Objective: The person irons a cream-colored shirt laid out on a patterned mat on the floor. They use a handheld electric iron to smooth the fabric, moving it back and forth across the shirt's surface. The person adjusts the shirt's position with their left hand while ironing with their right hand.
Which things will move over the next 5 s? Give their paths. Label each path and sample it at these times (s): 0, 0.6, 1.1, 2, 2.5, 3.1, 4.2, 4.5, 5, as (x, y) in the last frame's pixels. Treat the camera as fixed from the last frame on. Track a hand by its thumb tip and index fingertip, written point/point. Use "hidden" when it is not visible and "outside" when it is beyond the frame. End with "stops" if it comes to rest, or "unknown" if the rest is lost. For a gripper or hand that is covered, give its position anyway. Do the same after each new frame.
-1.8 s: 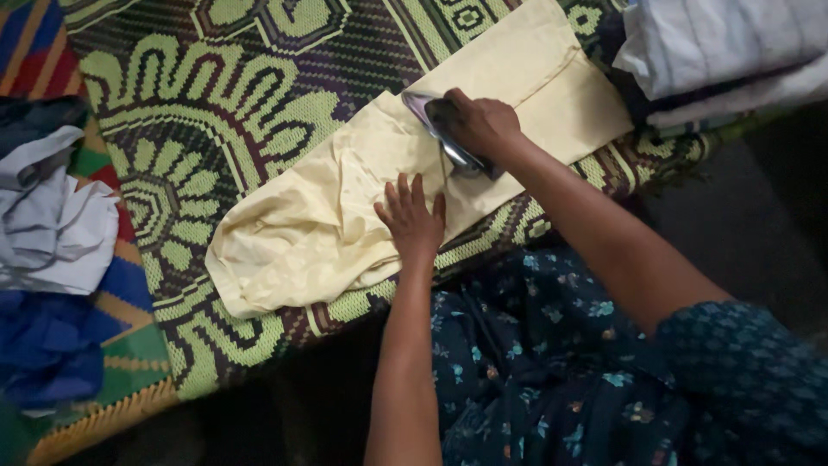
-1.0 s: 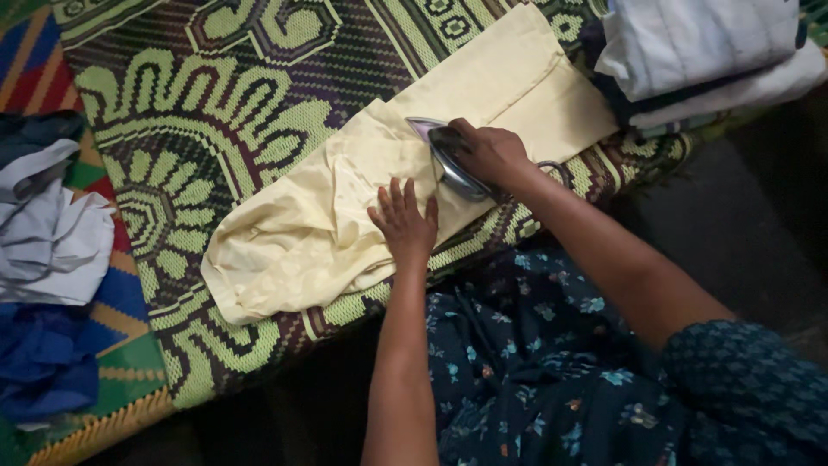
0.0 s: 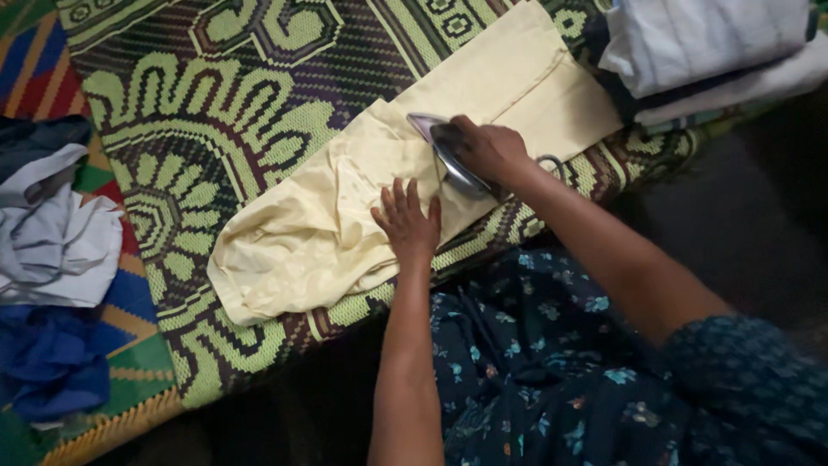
electric iron: (453, 154) (438, 129) (443, 139) (443, 137) (458, 157) (441, 130) (474, 105) (510, 89) (525, 54)
right hand: (455, 149)/(455, 125) (438, 116)/(437, 93) (441, 124)/(445, 108) (441, 126)/(442, 105) (461, 150)/(459, 126) (440, 120)/(441, 99) (472, 86)/(479, 73) (510, 68)/(517, 57) (531, 35)/(539, 7)

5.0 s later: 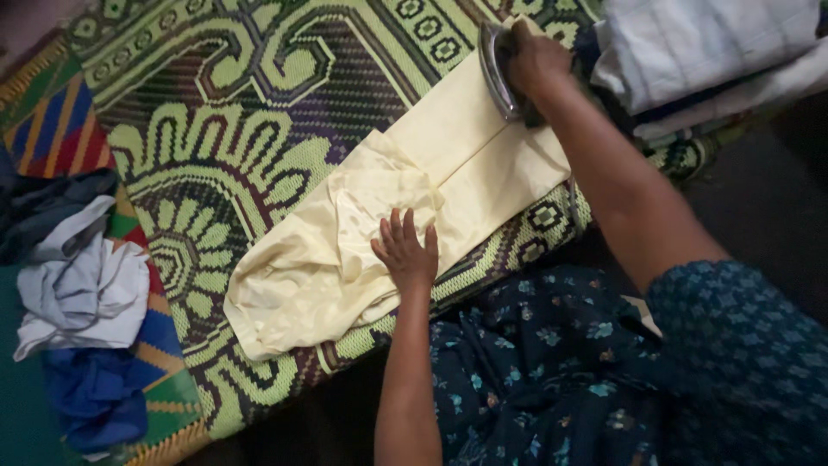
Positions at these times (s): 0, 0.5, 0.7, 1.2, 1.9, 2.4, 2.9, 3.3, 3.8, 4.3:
electric iron: (511, 74) (528, 81) (535, 57) (544, 109) (406, 199) (367, 201) (388, 216) (385, 221) (386, 225) (375, 194)
cream-colored shirt: (405, 201) (405, 201) (405, 201) (405, 201) (390, 193) (384, 189) stops
left hand: (431, 229)/(408, 212) (429, 231)/(407, 214) (429, 230)/(406, 213) (413, 231)/(396, 216) (349, 261)/(332, 253) (345, 261)/(335, 255) (336, 258)/(337, 260) stops
right hand: (515, 56)/(521, 28) (534, 61)/(538, 32) (543, 37)/(551, 14) (550, 96)/(558, 68) (408, 190)/(407, 166) (375, 193)/(360, 173) (396, 206)/(382, 187) (391, 212)/(375, 195) (393, 216)/(378, 197) (385, 177)/(370, 162)

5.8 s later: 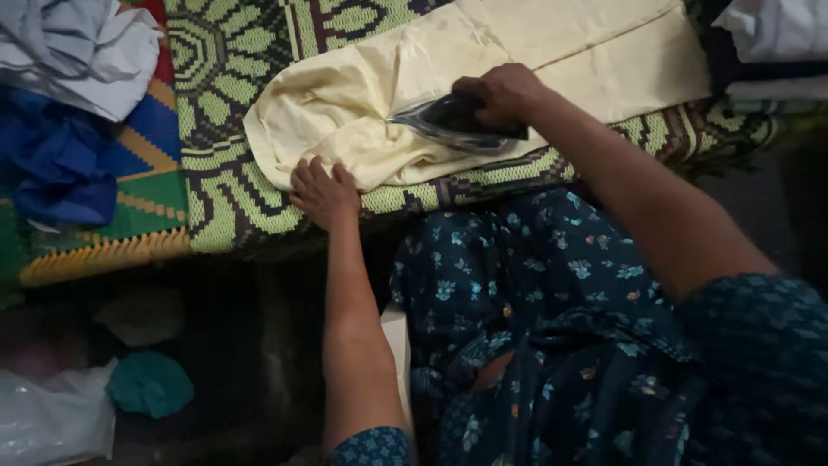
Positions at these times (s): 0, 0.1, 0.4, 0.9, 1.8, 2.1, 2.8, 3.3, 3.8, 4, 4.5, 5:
electric iron: (455, 122) (442, 120) (440, 132) (429, 99) (360, 74) (408, 102) (357, 98) (440, 126) (396, 127) (422, 126) (431, 134) (476, 115)
cream-colored shirt: (463, 85) (465, 81) (460, 83) (460, 81) (462, 72) (462, 76) (462, 73) (462, 83) (457, 78) (457, 77) (450, 77) (445, 87)
left hand: (338, 166)/(316, 159) (338, 165)/(317, 158) (334, 152)/(313, 140) (342, 153)/(327, 144) (339, 150)/(327, 141) (338, 150)/(330, 144) (338, 148)/(330, 141) (339, 151)/(333, 146) (334, 151)/(329, 145) (333, 152)/(329, 146) (320, 141)/(318, 137) (383, 143)/(369, 132)
right hand: (482, 115)/(458, 91) (469, 114)/(445, 90) (466, 125)/(439, 99) (452, 91)/(443, 66) (374, 60)/(358, 37) (423, 89)/(408, 69) (373, 88)/(362, 70) (459, 118)/(441, 95) (419, 118)/(400, 99) (442, 117)/(424, 97) (448, 122)/(426, 103) (493, 104)/(481, 81)

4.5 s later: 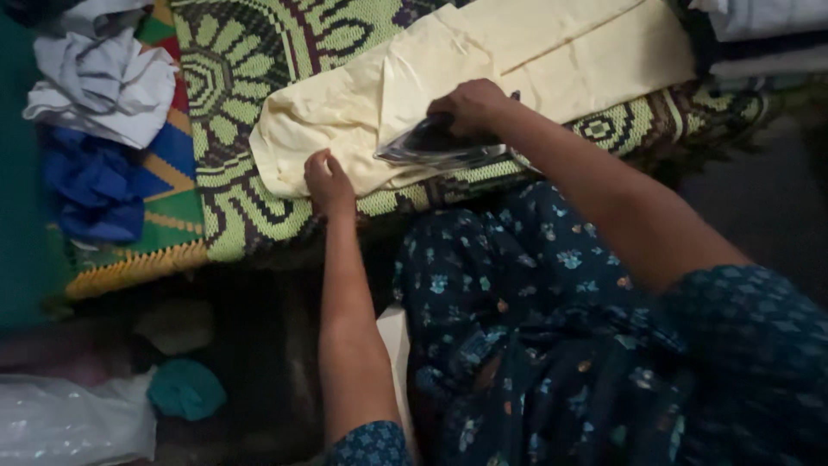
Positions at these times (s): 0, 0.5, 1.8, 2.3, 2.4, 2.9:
electric iron: (440, 144) (483, 122) (569, 69) (548, 79) (559, 69) (624, 41)
left hand: (333, 157)/(330, 153) (393, 156)/(380, 146) (397, 165)/(382, 152) (410, 168)/(385, 146) stops
right hand: (456, 130)/(434, 114) (499, 111)/(486, 90) (593, 59)/(596, 43) (570, 69)/(580, 50) (580, 58)/(592, 42) (644, 34)/(670, 8)

